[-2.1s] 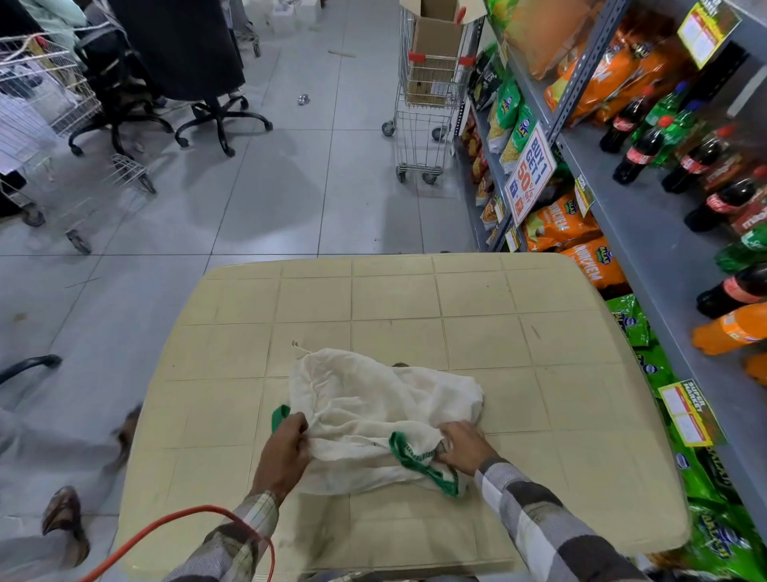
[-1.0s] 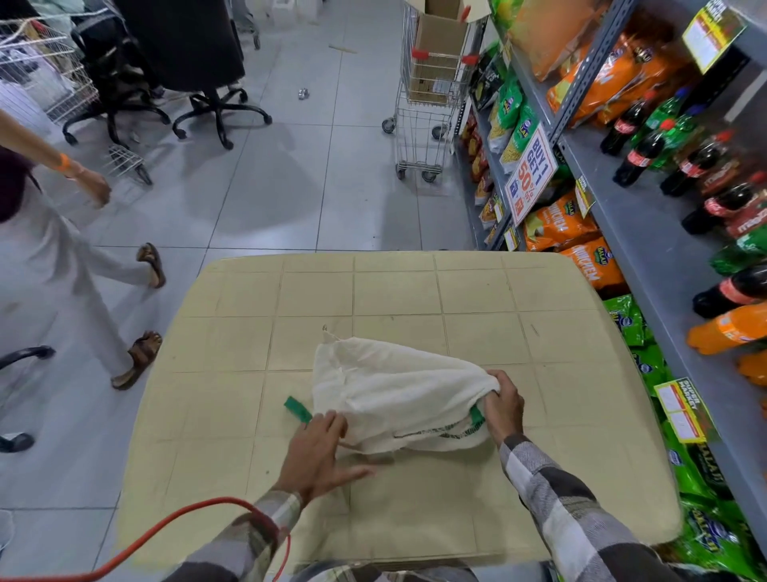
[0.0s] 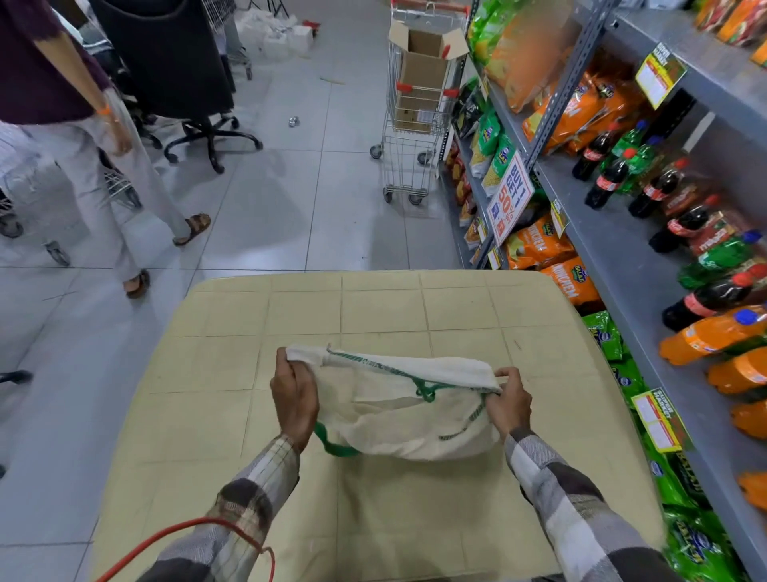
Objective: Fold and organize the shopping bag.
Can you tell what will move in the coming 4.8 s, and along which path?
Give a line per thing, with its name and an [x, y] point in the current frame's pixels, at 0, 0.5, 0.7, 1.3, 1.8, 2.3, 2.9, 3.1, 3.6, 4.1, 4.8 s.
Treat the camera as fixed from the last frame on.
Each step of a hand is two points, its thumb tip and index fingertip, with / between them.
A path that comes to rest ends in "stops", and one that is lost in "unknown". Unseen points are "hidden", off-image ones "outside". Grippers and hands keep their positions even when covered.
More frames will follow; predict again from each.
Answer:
white cloth bag with green handles: [399, 404] [399, 406] [403, 404] [404, 418] [408, 306] [376, 246] [385, 382] [384, 380] [387, 360] [377, 344] [366, 367]
left hand: [293, 359]/[307, 366] [290, 352]/[298, 392] [300, 352]/[311, 391] [290, 404]/[289, 435] [252, 213]/[261, 235] [249, 283]/[250, 291] [307, 492]/[287, 475] [349, 503]/[329, 465] [337, 419]/[333, 426] [303, 396]/[314, 389] [248, 395]/[259, 391]
right hand: [493, 396]/[494, 377] [498, 392]/[486, 372] [497, 387]/[498, 378] [518, 422]/[514, 413] [492, 239]/[498, 230] [526, 266]/[510, 249] [487, 422]/[493, 408] [479, 421]/[479, 425] [491, 410]/[493, 397] [475, 372]/[471, 354] [464, 404]/[451, 372]

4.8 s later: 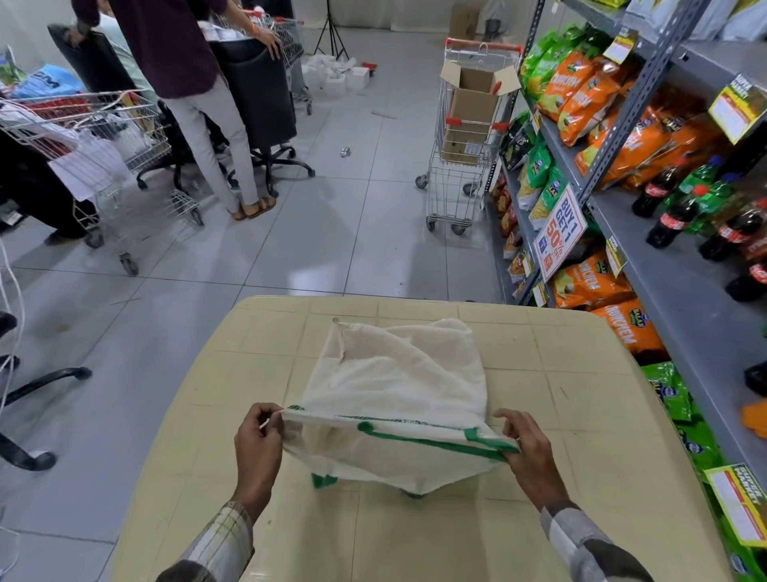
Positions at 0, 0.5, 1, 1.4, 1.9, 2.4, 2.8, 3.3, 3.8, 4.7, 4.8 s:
white cloth bag with green handles: [395, 402] [397, 393] [397, 436] [398, 432] [392, 302] [390, 420] [396, 457] [395, 406] [401, 392] [351, 378] [348, 380]
left hand: [274, 418]/[285, 416] [263, 387]/[271, 386] [287, 533]/[277, 518] [297, 451]/[305, 445] [248, 299]/[264, 275] [251, 506]/[273, 501] outside/[277, 561] [301, 391]/[302, 405] [327, 366]/[323, 358] [297, 354]/[318, 365] [304, 359]/[297, 362]
right hand: [500, 454]/[488, 418] [524, 412]/[521, 391] [517, 484]/[515, 464] [508, 435]/[508, 421] [556, 305]/[552, 283] [522, 510]/[506, 502] outside/[511, 561] [506, 416]/[508, 423] [488, 381]/[509, 380] [314, 387]/[310, 378] [324, 388]/[314, 381]

